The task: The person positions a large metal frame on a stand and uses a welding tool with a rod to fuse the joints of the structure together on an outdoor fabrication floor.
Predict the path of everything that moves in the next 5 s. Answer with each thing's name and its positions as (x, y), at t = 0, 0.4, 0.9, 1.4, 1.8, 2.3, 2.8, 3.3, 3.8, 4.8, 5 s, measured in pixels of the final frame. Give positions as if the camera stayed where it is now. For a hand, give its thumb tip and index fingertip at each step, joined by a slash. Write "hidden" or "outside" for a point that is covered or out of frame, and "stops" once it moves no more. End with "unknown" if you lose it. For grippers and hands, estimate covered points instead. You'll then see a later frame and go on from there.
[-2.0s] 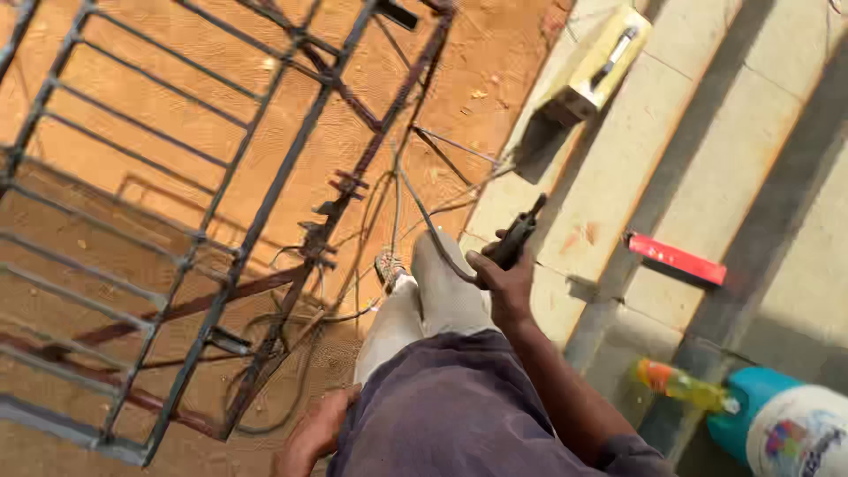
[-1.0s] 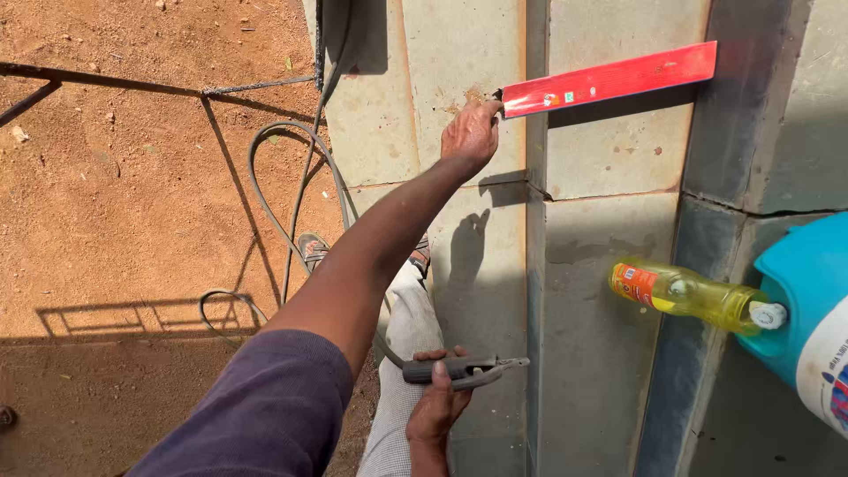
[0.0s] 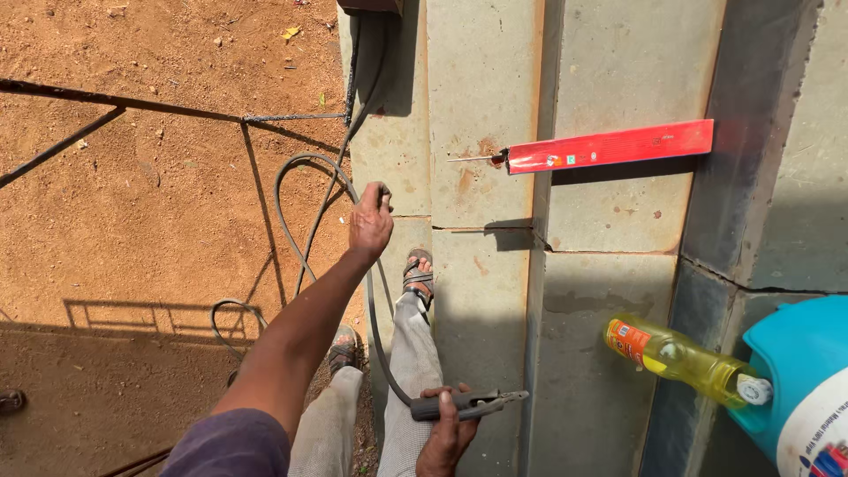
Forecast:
black welding electrode holder with cable: (464, 405) (448, 427) (459, 363) outside outside outside outside outside outside outside outside
thin grey welding rod: (477, 159) (477, 159) (256, 333) outside outside outside outside outside outside outside outside
left hand: (385, 197)/(384, 191) (473, 136)/(466, 141) (221, 271)/(242, 270) outside outside outside outside outside outside outside outside
right hand: (445, 392)/(460, 382) (422, 413)/(441, 395) (429, 390)/(449, 366) unknown

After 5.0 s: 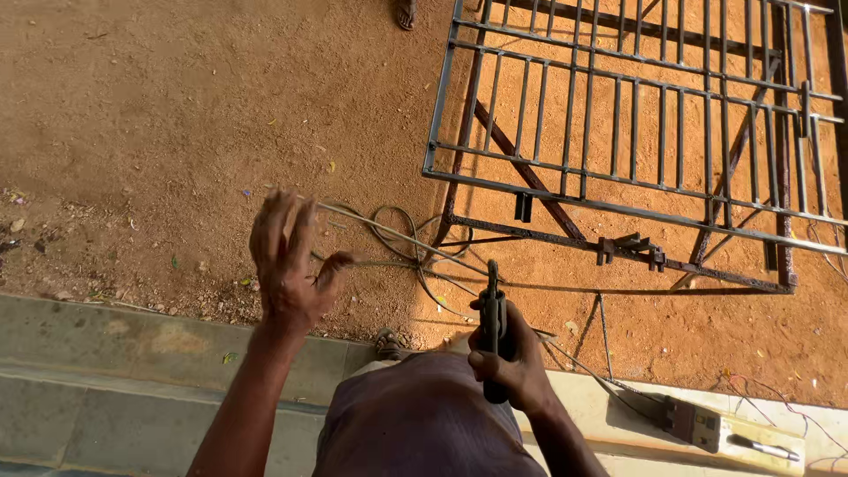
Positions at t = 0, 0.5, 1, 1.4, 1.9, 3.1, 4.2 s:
black welding electrode holder with cable: (493, 329) (514, 156) (556, 9) (674, 67) (681, 59) (502, 223) outside
thin grey welding rod: (387, 229) (431, 25) outside (726, 83) (789, 98) (587, 389) outside
large barred metal grille frame: (643, 80) (643, 80) (643, 80) (643, 80) (643, 80) (643, 80) (818, 171)
left hand: (357, 249)/(313, 206) (386, 255)/(387, 235) (443, 173)/(463, 163) (523, 150)/(504, 160) (559, 94)/(523, 104) (522, 142)/(510, 153) (515, 121)/(504, 127)
right hand: (475, 353)/(475, 302) (525, 191)/(495, 180) (520, 62)/(514, 65) (655, 95)/(646, 111) (682, 74)/(673, 102) (488, 280)/(472, 290) outside

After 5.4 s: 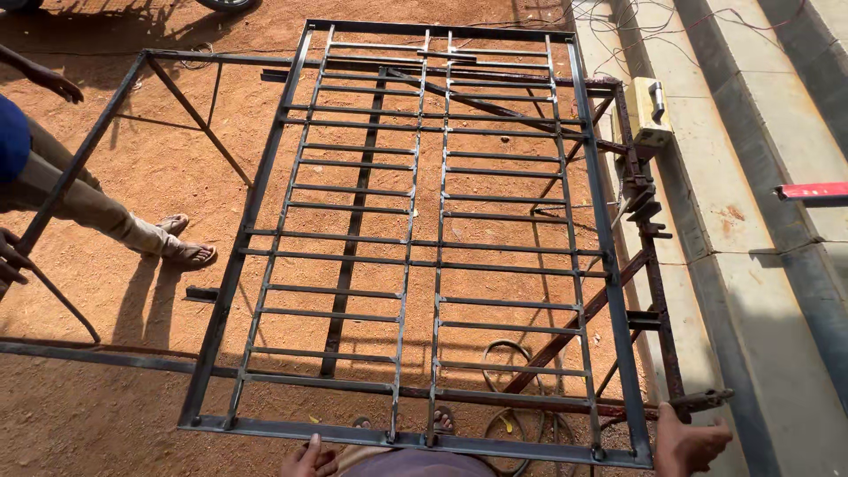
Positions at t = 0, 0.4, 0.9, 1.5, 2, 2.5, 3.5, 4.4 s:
black welding electrode holder with cable: (698, 401) (565, 434) stops
large barred metal grille frame: (429, 179) (407, 202) (316, 233) (278, 252) (319, 230) (338, 221) (338, 224) (350, 218)
left hand: (319, 423)/(327, 434) (305, 438)/(322, 448) (266, 446)/(279, 467) (237, 453)/(253, 462) (251, 456)/(265, 464) (263, 455)/(274, 457) (250, 455)/(264, 447) (253, 449)/(263, 444)
right hand: (662, 401)/(726, 425) (575, 374)/(574, 353) (396, 470)/(410, 440) outside/(425, 461) outside/(455, 465) (456, 475)/(458, 474) stops

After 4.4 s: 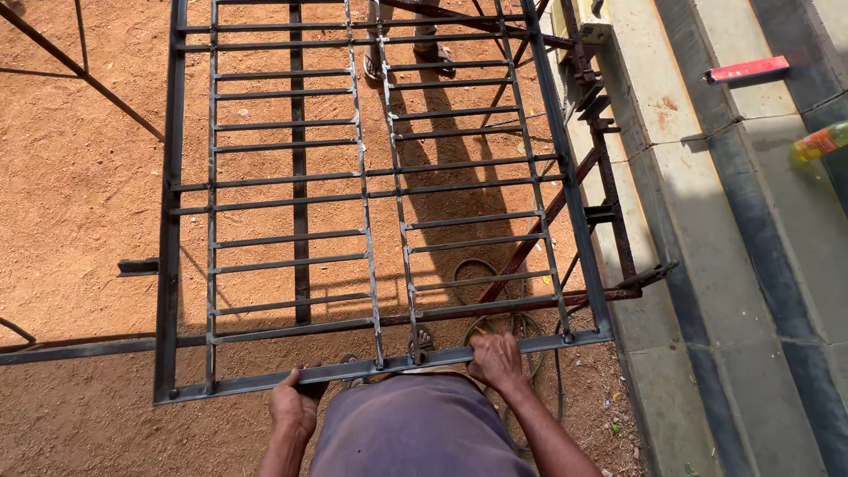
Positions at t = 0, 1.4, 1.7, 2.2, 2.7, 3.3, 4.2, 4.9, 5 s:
large barred metal grille frame: (374, 113) (357, 111) (338, 95) (328, 89) (336, 78) (351, 92) (347, 37) (224, 31) (238, 46)
left hand: (293, 370)/(301, 365) (291, 360)/(303, 356) (285, 355)/(296, 351) (272, 341)/(287, 343) (272, 344)/(289, 341) (276, 335)/(279, 346) (193, 341)/(201, 364) outside outside
right hand: (477, 360)/(481, 353) (485, 334)/(485, 336) (477, 328)/(481, 324) (470, 319)/(481, 310) (470, 322)/(480, 318) (479, 319)/(474, 320) (474, 317)/(477, 322) (365, 375)/(372, 377) (355, 377)/(365, 380)

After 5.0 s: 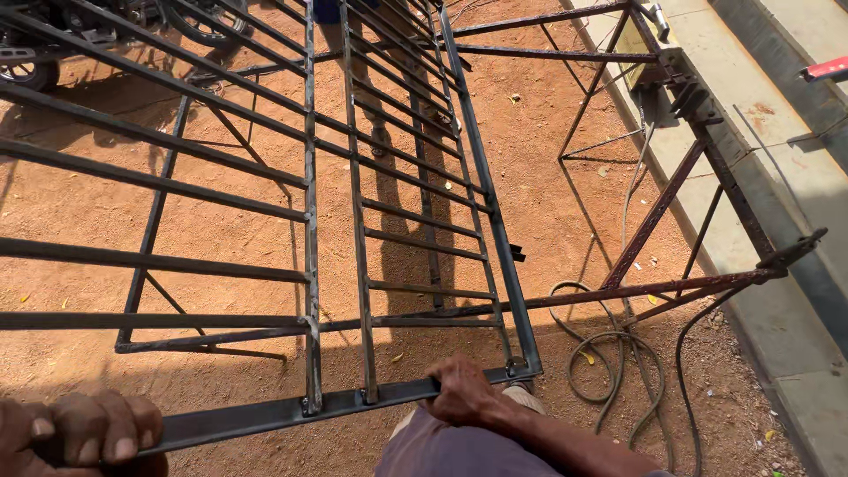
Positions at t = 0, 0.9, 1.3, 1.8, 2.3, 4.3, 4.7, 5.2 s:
large barred metal grille frame: (331, 119) (380, 130) (432, 134) (524, 196) (509, 118) (481, 122) (376, 183) (360, 208)
right hand: (425, 393)/(435, 398) (452, 469)/(449, 415) unknown

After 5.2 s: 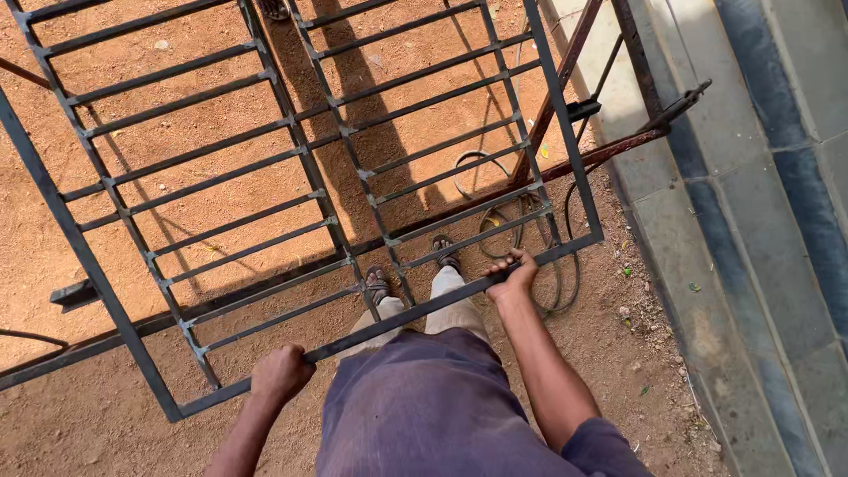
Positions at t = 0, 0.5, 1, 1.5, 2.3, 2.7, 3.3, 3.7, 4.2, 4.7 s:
black welding electrode holder with cable: (678, 106) (678, 106) (678, 106) (645, 95) outside outside (700, 65) (647, 112) (609, 136) (598, 142)
thin grey welding rod: (680, 37) (680, 37) (680, 37) outside outside outside outside (535, 103) (517, 130) (515, 132)
large barred metal grille frame: (292, 80) (302, 73) (338, 38) (451, 152) stops
left hand: (308, 363)/(303, 366) (307, 367)/(299, 371) (294, 357)/(288, 368) (345, 363)/(291, 357) (540, 262)/(506, 237) (660, 196)/(639, 195) (689, 164)/(644, 131) (666, 144)/(666, 130) (644, 138)/(649, 133) (647, 138)/(641, 129)
right hand: (514, 252)/(513, 263) (510, 255)/(507, 266) (527, 285)/(521, 287) (614, 112)/(644, 98) (730, 7)/outside outside (703, 74)/(666, 49) (630, 154)/(636, 65) (594, 167)/(595, 92) (590, 174)/(579, 105)

